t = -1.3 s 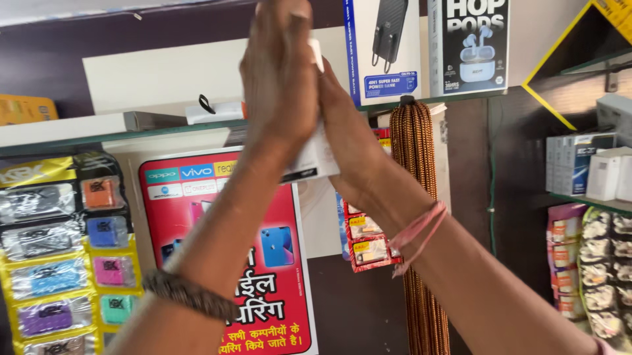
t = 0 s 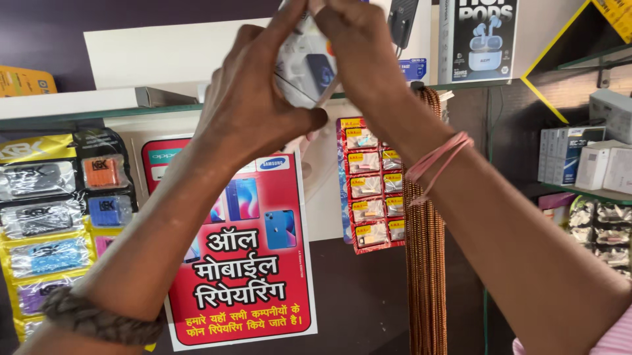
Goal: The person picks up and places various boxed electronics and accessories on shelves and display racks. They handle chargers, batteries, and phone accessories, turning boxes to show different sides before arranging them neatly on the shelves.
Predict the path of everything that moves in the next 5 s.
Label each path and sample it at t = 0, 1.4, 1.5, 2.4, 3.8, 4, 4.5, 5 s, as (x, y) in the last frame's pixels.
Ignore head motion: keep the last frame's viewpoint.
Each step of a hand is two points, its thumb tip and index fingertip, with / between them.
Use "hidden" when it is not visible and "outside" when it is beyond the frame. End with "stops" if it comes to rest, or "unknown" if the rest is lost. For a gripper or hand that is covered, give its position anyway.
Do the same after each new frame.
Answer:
white Morbi charger box: (306, 64) (292, 97) (287, 102) (295, 191) (248, 48) (253, 38) (273, 45) (286, 53)
left hand: (312, 118)/outside (271, 59)/(273, 65) (275, 65)/(260, 73) (285, 178)/(267, 152) (276, 127)/(223, 45) (263, 83)/(239, 21) (280, 91)/(226, 16) (277, 75)/(245, 35)
right hand: (310, 11)/(302, 11) (301, 45)/(263, 64) (302, 42)/(258, 63) (309, 179)/(289, 160) (276, 20)/outside (271, 34)/outside (294, 61)/(318, 16) (304, 56)/(302, 30)

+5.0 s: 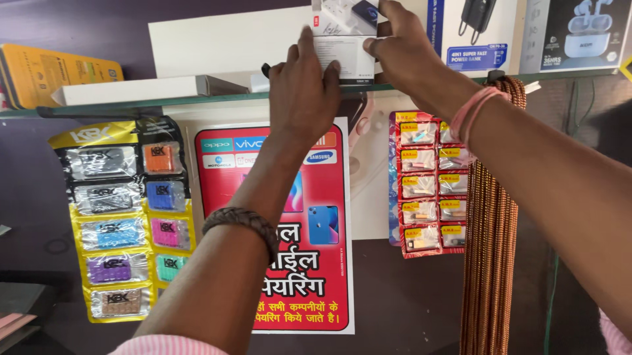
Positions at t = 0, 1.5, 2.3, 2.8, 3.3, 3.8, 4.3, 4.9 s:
white and orange MXD charger box: (280, 91) (280, 91) (280, 91) (280, 91) (202, 87) (187, 75) (173, 80) (162, 47)
left hand: (334, 66)/(303, 23) (329, 73)/(300, 29) (299, 73)/(276, 24) (241, 82)/(228, 102) (242, 77)/(229, 103) (218, 61)/(224, 93) (190, 48)/(215, 73) (215, 33)/(205, 49)
right hand: (365, 43)/(364, 15) (353, 33)/(363, 43) (338, 51)/outside (255, 115)/(251, 39) (238, 107)/(246, 73) (240, 100)/(239, 60) (223, 92)/(242, 78) (205, 69)/(203, 54)

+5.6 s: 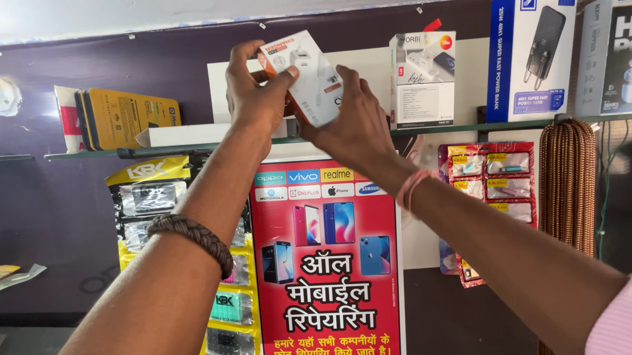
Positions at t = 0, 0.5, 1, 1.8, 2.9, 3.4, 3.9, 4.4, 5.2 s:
white and orange MXD charger box: (304, 81) (312, 63) (306, 76) (297, 90) (296, 91) (295, 90) (293, 86) (289, 82) (273, 90)
left hand: (294, 74)/(260, 45) (314, 73)/(286, 34) (295, 46)/(257, 39) (314, 81)/(309, 51) (282, 71)/(262, 59) (284, 76)/(270, 71) (275, 69)/(244, 63) (265, 70)/(264, 68) (258, 93)/(260, 75)
right hand: (305, 128)/(341, 72) (330, 86)/(319, 86) (329, 68)/(333, 60) (316, 76)/(316, 80) (309, 83)/(325, 64) (315, 74)/(326, 62) (322, 63)/(329, 65) (314, 87)/(332, 55) (262, 96)/(293, 58)

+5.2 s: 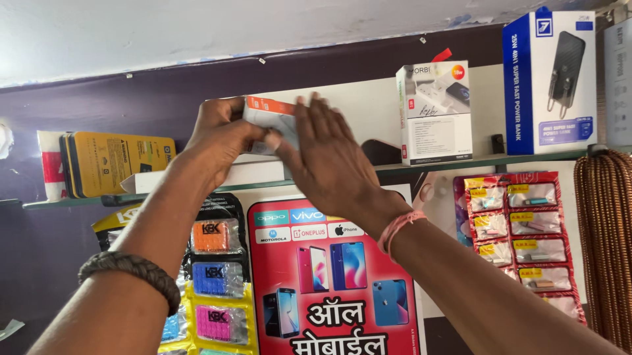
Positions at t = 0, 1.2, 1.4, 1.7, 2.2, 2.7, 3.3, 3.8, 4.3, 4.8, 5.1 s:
white and orange MXD charger box: (281, 126) (262, 114) (275, 121) (285, 120) (293, 123) (298, 122) (287, 99) (307, 120) (301, 124) (294, 124) (293, 125)
left hand: (269, 133)/(271, 116) (270, 123)/(270, 105) (262, 127)/(271, 102) (271, 120)/(272, 82) (273, 107)/(271, 103) (269, 105)/(268, 120) (284, 124)/(260, 102) (284, 151)/(283, 126) (274, 128)/(266, 128) (271, 114)/(255, 120) (267, 111)/(248, 119)
right hand: (274, 140)/(305, 98) (269, 132)/(270, 91) (305, 142)/(289, 94) (301, 139)/(304, 117) (317, 143)/(312, 116) (322, 141)/(321, 120) (304, 112)/(325, 90) (311, 106)/(328, 104) (340, 113)/(349, 89) (270, 146)/(302, 97) (275, 150)/(280, 107)

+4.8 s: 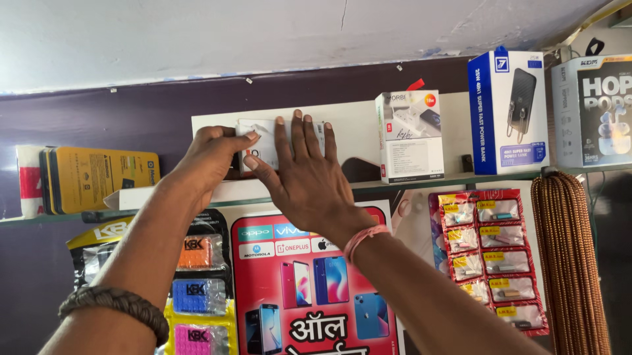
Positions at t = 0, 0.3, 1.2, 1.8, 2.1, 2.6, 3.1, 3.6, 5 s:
white and orange MXD charger box: (276, 144) (276, 145) (276, 137) (306, 122) (319, 138) (312, 140) (304, 116) (287, 129) (324, 138)
left hand: (254, 134)/(238, 140) (251, 132)/(232, 138) (245, 152)/(240, 113) (289, 156)/(268, 153) (308, 168)/(284, 184) (304, 176)/(285, 177) (288, 143)/(279, 168) (260, 129)/(246, 124) (271, 147)/(261, 133)
right hand: (254, 165)/(285, 120) (260, 169)/(264, 128) (295, 142)/(317, 99) (320, 116)/(351, 71) (327, 125)/(346, 76) (322, 128)/(335, 69) (316, 103)/(338, 82) (291, 166)/(326, 100) (298, 159)/(361, 102)

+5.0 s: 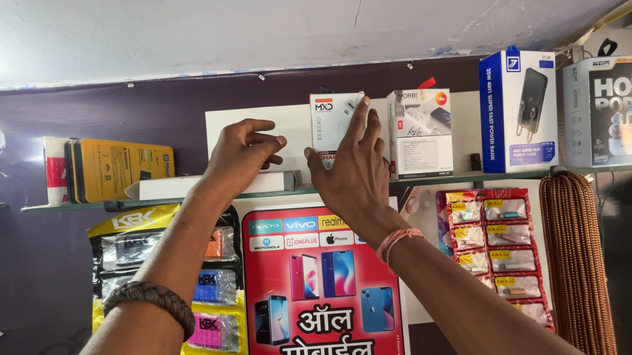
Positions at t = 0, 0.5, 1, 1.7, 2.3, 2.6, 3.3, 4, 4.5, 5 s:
white box with red neckband earphones picture: (188, 186) (188, 186) (188, 186) (186, 184) (126, 184) (126, 183) (55, 181) (6, 164) outside outside
left hand: (282, 141)/(272, 128) (295, 152)/(278, 135) (285, 203)/(271, 168) (256, 193)/(262, 166) (238, 200)/(256, 169) (230, 206)/(244, 176) (227, 177)/(222, 127) (138, 141)/(105, 105) (106, 140)/(110, 126) outside/(88, 114)
right hand: (309, 154)/(373, 98) (309, 150)/(360, 94) (308, 156)/(351, 102) (312, 157)/(335, 106) (295, 165)/(291, 169) (300, 168)/(300, 162) (259, 145)/(260, 143) (255, 134)/(252, 142) (243, 141)/(252, 144) (225, 168)/(224, 132)

